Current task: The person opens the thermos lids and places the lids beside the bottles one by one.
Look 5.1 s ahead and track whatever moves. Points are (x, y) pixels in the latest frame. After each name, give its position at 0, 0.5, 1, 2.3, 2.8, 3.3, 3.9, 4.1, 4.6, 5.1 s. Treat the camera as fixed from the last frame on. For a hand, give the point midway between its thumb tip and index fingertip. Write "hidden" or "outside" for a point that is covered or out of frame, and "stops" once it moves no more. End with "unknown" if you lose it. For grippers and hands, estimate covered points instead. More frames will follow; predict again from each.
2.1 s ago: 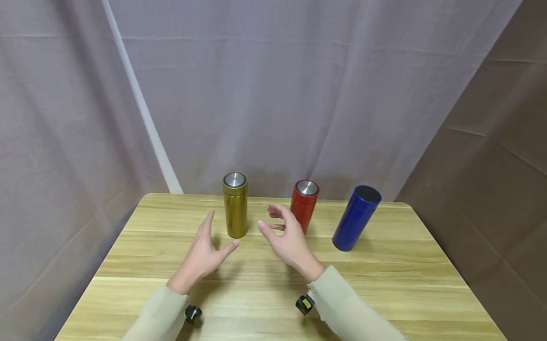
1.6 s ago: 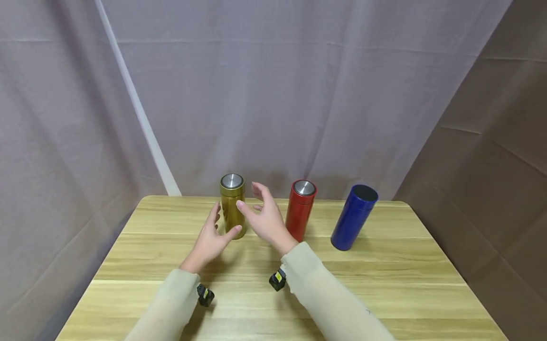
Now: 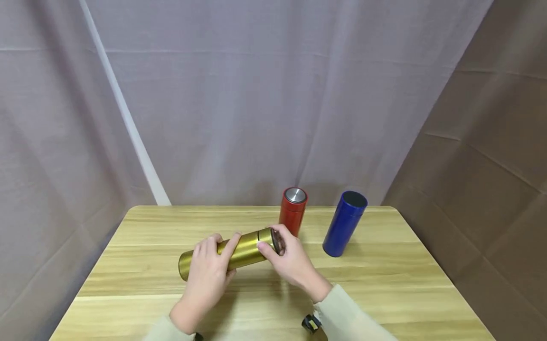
gold thermos bottle: (228, 256) (236, 267) (242, 271) (227, 257) stops
gold thermos lid: (269, 241) (272, 251) (268, 251) (265, 248) (267, 250) (264, 255) stops
left hand: (247, 250) (252, 264) (254, 271) (241, 256) stops
right hand: (271, 237) (272, 249) (266, 247) (276, 238) (274, 244) (270, 254) (276, 245) stops

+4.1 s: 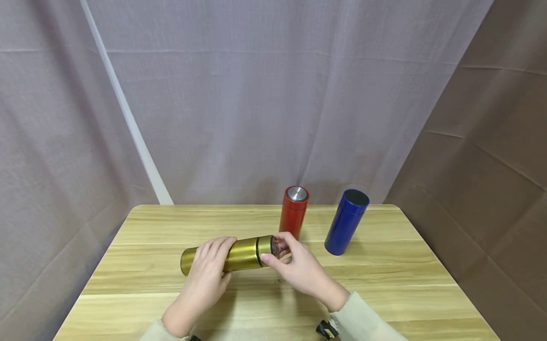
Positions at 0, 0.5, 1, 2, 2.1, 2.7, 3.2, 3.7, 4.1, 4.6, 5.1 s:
gold thermos bottle: (229, 255) (228, 259) (228, 258) (230, 258) (230, 258) (230, 261) (230, 262) (230, 259) (227, 249) (223, 226) (224, 221)
gold thermos lid: (268, 249) (265, 252) (266, 252) (269, 255) (270, 255) (272, 261) (273, 264) (276, 260) (276, 257) (269, 258) (252, 271)
left hand: (242, 254) (241, 257) (241, 257) (243, 258) (243, 258) (243, 258) (243, 259) (242, 257) (238, 250) (236, 223) (237, 219)
right hand: (276, 246) (273, 249) (276, 248) (280, 249) (279, 250) (277, 254) (275, 260) (279, 257) (281, 254) (275, 256) (259, 268)

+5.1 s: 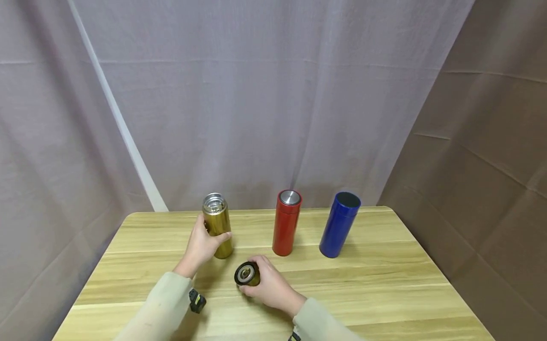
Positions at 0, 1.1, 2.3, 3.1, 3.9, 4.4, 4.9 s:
red thermos bottle: (285, 229) (285, 229) (285, 229) (285, 229) (285, 229) (281, 238) (272, 243)
red thermos lid: (289, 201) (289, 201) (289, 201) (289, 201) (289, 201) (286, 215) (288, 218)
left hand: (232, 224) (234, 222) (241, 237) (280, 228) (291, 224) (289, 232) (288, 237)
right hand: (254, 272) (247, 281) (295, 240) (307, 210) (300, 206) (294, 215) (293, 221)

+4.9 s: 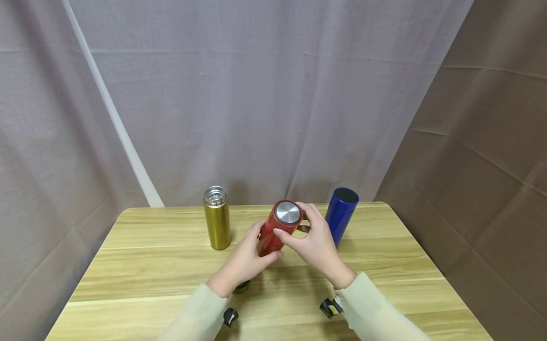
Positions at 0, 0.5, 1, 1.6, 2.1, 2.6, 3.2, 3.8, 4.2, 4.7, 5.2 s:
red thermos bottle: (271, 240) (267, 244) (257, 248) (241, 248) stops
red thermos lid: (286, 215) (292, 220) (288, 229) (285, 238) (283, 238) (287, 243) (282, 240) (281, 241) stops
left hand: (286, 234) (280, 244) (267, 247) (256, 246) (254, 246) (254, 248) (252, 248) (251, 246) (250, 244) (249, 250) (252, 249)
right hand: (291, 218) (297, 223) (297, 227) (294, 232) (293, 233) (295, 238) (291, 232) (289, 237) (290, 238) (286, 246) (289, 240)

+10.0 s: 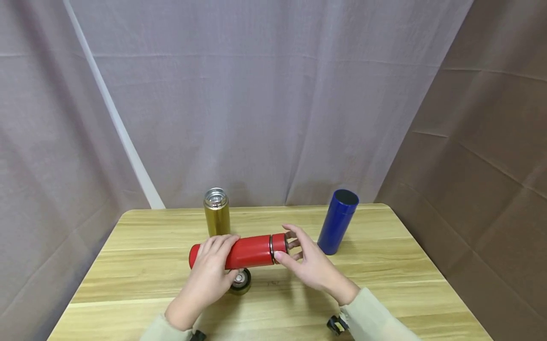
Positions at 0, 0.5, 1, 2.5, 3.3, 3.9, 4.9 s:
red thermos bottle: (235, 253) (235, 252) (235, 255) (251, 232) (258, 218) stops
red thermos lid: (279, 247) (281, 248) (280, 252) (291, 253) (282, 266) (277, 269) (277, 272)
left hand: (249, 253) (248, 252) (248, 254) (258, 234) (270, 216) stops
right hand: (288, 238) (287, 241) (286, 247) (296, 250) (289, 264) (284, 267) (284, 269)

